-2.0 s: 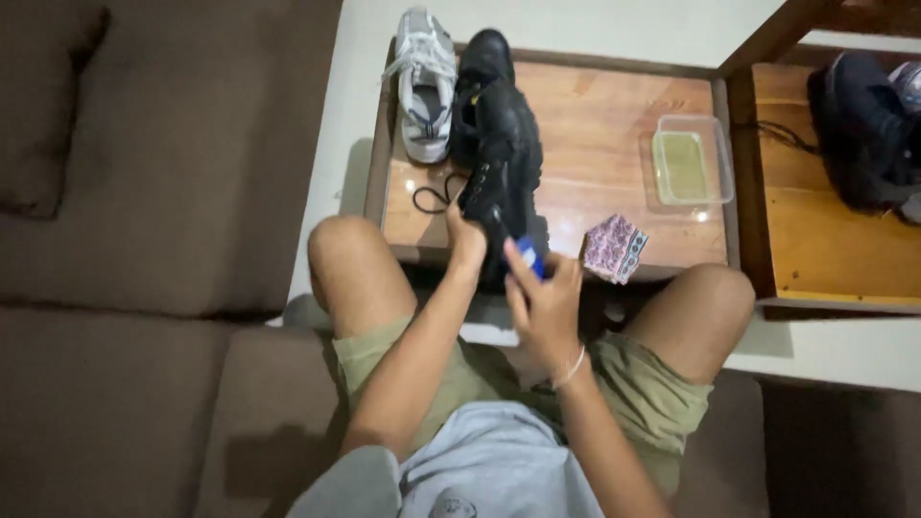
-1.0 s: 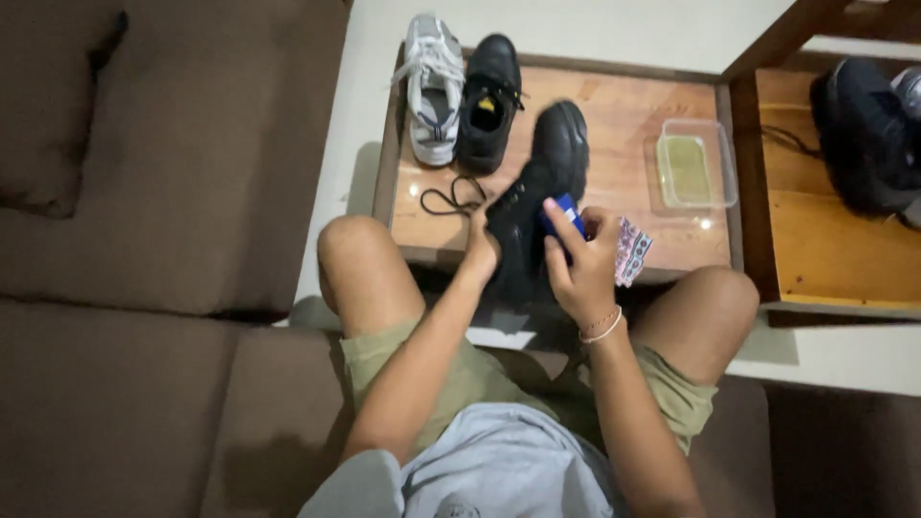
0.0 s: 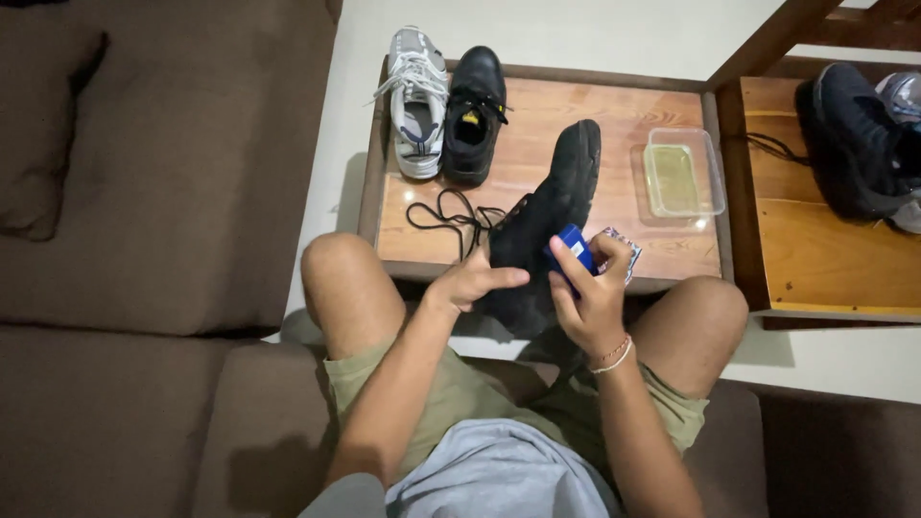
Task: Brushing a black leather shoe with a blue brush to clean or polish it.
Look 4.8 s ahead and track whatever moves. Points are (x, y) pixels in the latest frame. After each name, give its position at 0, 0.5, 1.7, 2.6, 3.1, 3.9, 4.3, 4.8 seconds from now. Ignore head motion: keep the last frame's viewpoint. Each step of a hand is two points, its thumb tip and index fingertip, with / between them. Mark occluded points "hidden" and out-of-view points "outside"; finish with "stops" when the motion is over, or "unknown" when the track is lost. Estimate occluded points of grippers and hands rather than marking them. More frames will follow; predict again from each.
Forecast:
unlaced black leather shoe: (547, 220) (523, 203) (524, 189) (523, 204) (520, 199) (524, 207) (522, 202) (545, 213)
blue shoe brush: (573, 252) (566, 181) (515, 222) (569, 175) (590, 152) (567, 181) (553, 179) (620, 169)
left hand: (535, 276)/(537, 226) (539, 251)/(498, 182) (488, 242)/(490, 168) (492, 248)/(502, 179) (485, 245)/(485, 175) (498, 247)/(492, 180) (500, 242)/(488, 174) (523, 221)/(507, 172)
right hand: (552, 274)/(554, 240) (545, 204)/(538, 169) (503, 247)/(490, 232) (550, 194)/(542, 169) (567, 169)/(570, 139) (548, 205)/(540, 174) (536, 201)/(533, 168) (626, 183)/(647, 151)

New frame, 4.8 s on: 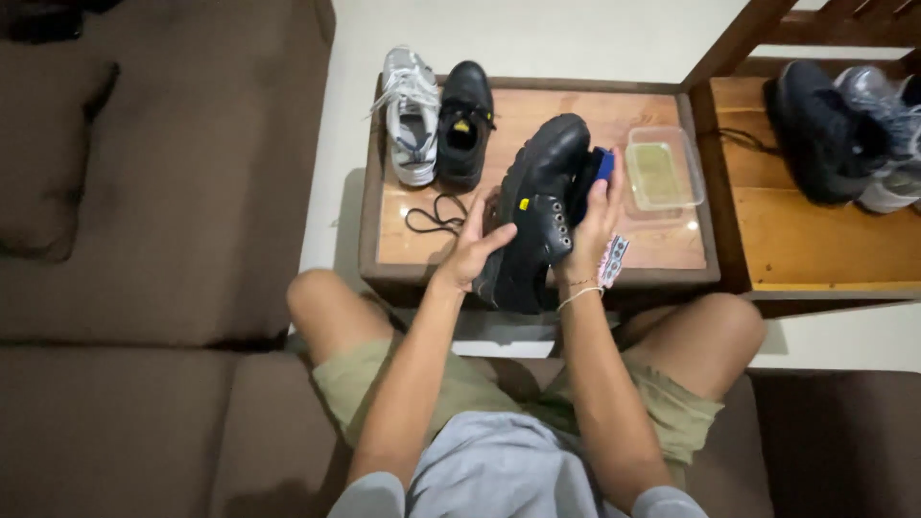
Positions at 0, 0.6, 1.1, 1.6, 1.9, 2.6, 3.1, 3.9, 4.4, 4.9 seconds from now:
unlaced black leather shoe: (535, 213) (531, 226) (533, 254) (520, 185) (519, 210) (477, 204) (465, 208) (466, 215) (475, 214) (481, 216)
blue shoe brush: (600, 168) (582, 181) (573, 178) (554, 192) (559, 203) (580, 247) (577, 247) (572, 246) (533, 253) (542, 274)
left hand: (515, 221)/(498, 178) (521, 227)/(523, 218) (536, 277)/(526, 233) (533, 199)/(528, 181) (506, 217)/(503, 185) (473, 220)/(462, 179) (468, 231)/(460, 192) (460, 231)/(458, 205) (470, 233)/(471, 209) (453, 221)/(488, 205)
right hand: (607, 180)/(623, 151) (585, 200)/(594, 164) (553, 201)/(550, 165) (533, 218)/(528, 180) (534, 224)/(535, 189) (558, 248)/(570, 219) (550, 250)/(565, 221) (548, 250)/(560, 223) (506, 259)/(511, 232) (525, 286)/(529, 257)

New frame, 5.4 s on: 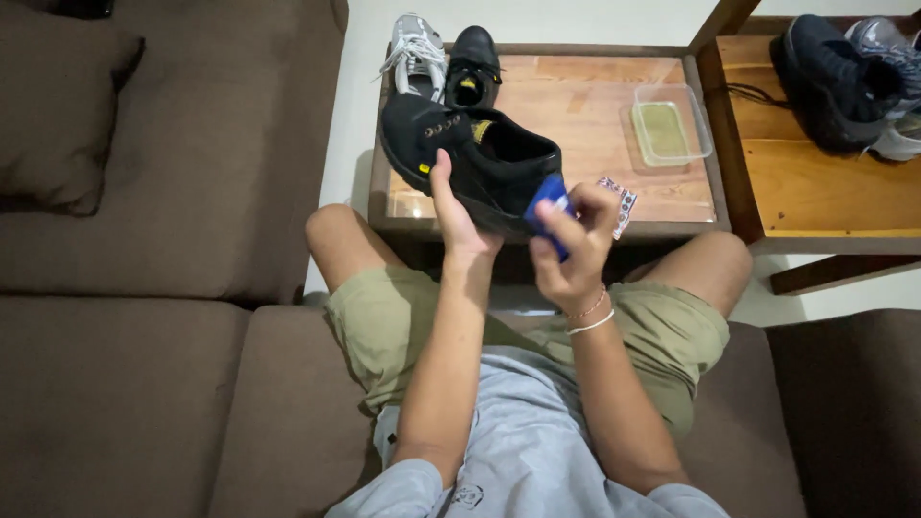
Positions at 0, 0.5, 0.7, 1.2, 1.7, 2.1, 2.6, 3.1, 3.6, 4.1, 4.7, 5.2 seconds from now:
unlaced black leather shoe: (468, 161) (473, 168) (502, 158) (579, 160) (581, 157) (592, 162) (578, 162) (570, 160) (563, 153) (551, 147) (552, 154) (556, 146)
blue shoe brush: (551, 213) (569, 201) (590, 183) (615, 191) (583, 217) (603, 199) (598, 188) (620, 130) (639, 106) (620, 113) (590, 104) (635, 87)
left hand: (437, 136)/(479, 134) (447, 151)/(483, 147) (476, 146)/(513, 143) (545, 225)/(537, 141) (527, 213)/(545, 175) (543, 222)/(562, 169) (547, 191)/(548, 175) (550, 195)/(516, 136) (530, 194)/(508, 125) (519, 195)/(501, 126) (541, 197)/(509, 125) (533, 182)/(497, 122)
right hand: (535, 240)/(539, 203) (556, 218)/(562, 181) (591, 207)/(601, 158) (599, 214)/(621, 164) (563, 246)/(569, 206) (572, 227)/(570, 197) (574, 204)/(556, 184) (598, 156)/(578, 132) (606, 112)/(602, 94) (593, 131)/(581, 109) (565, 132)/(549, 107) (612, 101)/(621, 49)

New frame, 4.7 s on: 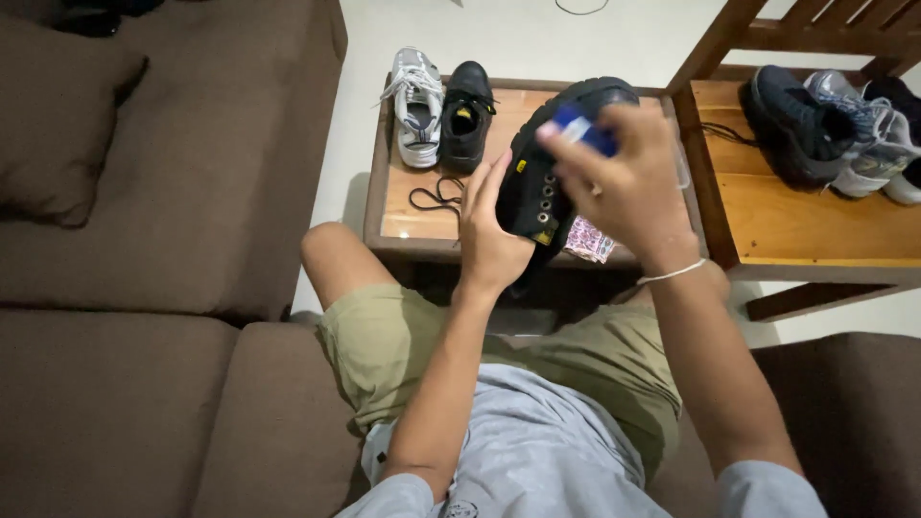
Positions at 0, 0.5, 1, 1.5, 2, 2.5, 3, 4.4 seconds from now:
unlaced black leather shoe: (547, 178) (549, 172) (525, 176) (522, 173) (543, 182) (532, 190) (546, 184) (529, 220)
blue shoe brush: (583, 134) (624, 120) (570, 164) (546, 210) (585, 183) (579, 195) (622, 168) (585, 136)
left hand: (536, 218)/(507, 151) (528, 205)/(495, 148) (478, 192)/(487, 172) (492, 187)/(502, 180) (495, 199)/(503, 183) (510, 192)/(515, 169) (520, 257)/(504, 162) (501, 213)/(526, 192)
right hand: (559, 159)/(546, 136) (604, 132)/(612, 86) (551, 180)/(557, 136) (531, 234)/(528, 200) (560, 196)/(566, 157) (549, 210)/(552, 173) (604, 171)/(640, 131) (566, 153)/(563, 113)

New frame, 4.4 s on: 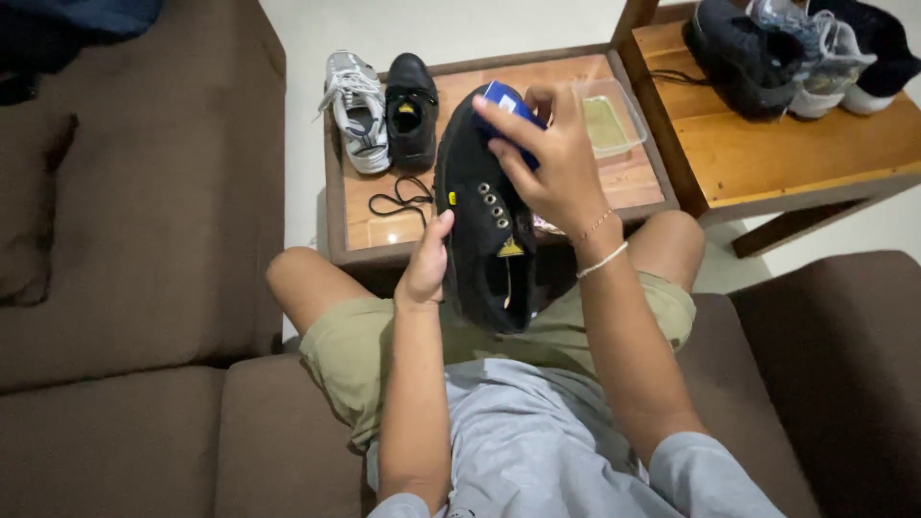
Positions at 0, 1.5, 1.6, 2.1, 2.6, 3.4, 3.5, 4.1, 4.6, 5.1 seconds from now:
unlaced black leather shoe: (484, 210) (437, 112) (441, 136) (426, 163) (435, 167) (435, 161) (418, 164) (439, 158) (452, 168) (448, 170)
blue shoe brush: (509, 118) (480, 100) (460, 132) (485, 174) (479, 181) (482, 176) (525, 162) (511, 165) (471, 173) (461, 186)
left hand: (453, 210)/(475, 183) (421, 134)/(421, 96) (417, 146)/(422, 128) (369, 185)/(388, 161) (380, 197)/(417, 159) (373, 192)/(409, 159) (345, 192)/(375, 159) (381, 183)/(404, 156) (432, 184)/(434, 156) (413, 190)/(450, 165)
right hand: (496, 139)/(480, 100) (459, 107)/(465, 59) (435, 146)/(435, 104) (469, 189)/(475, 145) (463, 197)/(459, 163) (465, 190)/(466, 153) (508, 172)/(515, 134) (492, 175)/(499, 136) (450, 185)/(455, 145) (445, 199)/(446, 160)

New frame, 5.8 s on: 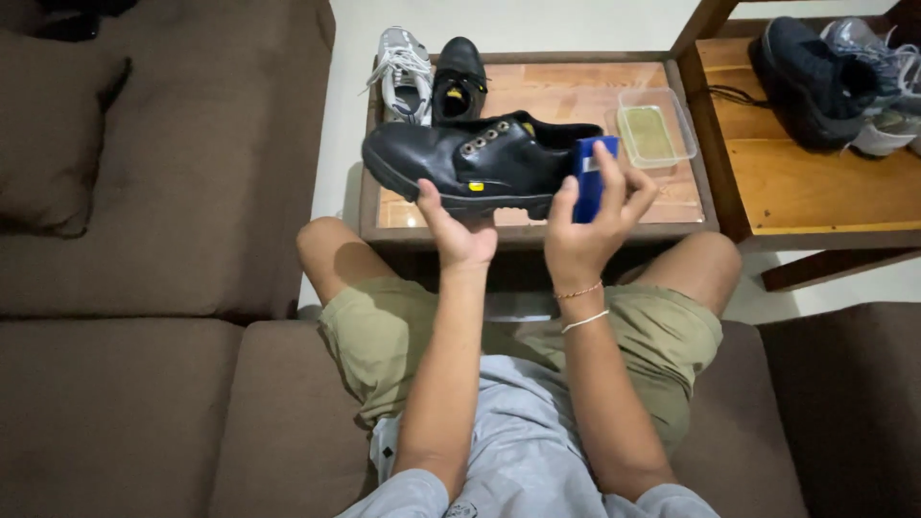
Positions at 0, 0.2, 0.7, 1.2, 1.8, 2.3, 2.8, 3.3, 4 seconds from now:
unlaced black leather shoe: (485, 164) (496, 166) (495, 166) (486, 166) (478, 171) (479, 186) (470, 189) (470, 202) (515, 236)
blue shoe brush: (593, 178) (526, 187) (501, 173) (488, 168) (503, 186) (491, 165) (534, 222) (493, 222) (512, 161)
left hand: (411, 172)/(445, 151) (451, 180)/(486, 156) (457, 171)/(481, 150) (433, 186)/(475, 156) (435, 197)/(472, 158) (441, 197)/(476, 148) (388, 180)/(427, 153) (405, 176)/(469, 160) (452, 179)/(495, 171)
right hand: (570, 179)/(598, 145) (508, 196)/(519, 159) (485, 188)/(488, 146) (473, 189)/(469, 142) (486, 205)/(483, 165) (476, 180)/(477, 136) (520, 237)/(516, 201) (486, 241)/(465, 217) (508, 179)/(483, 156)

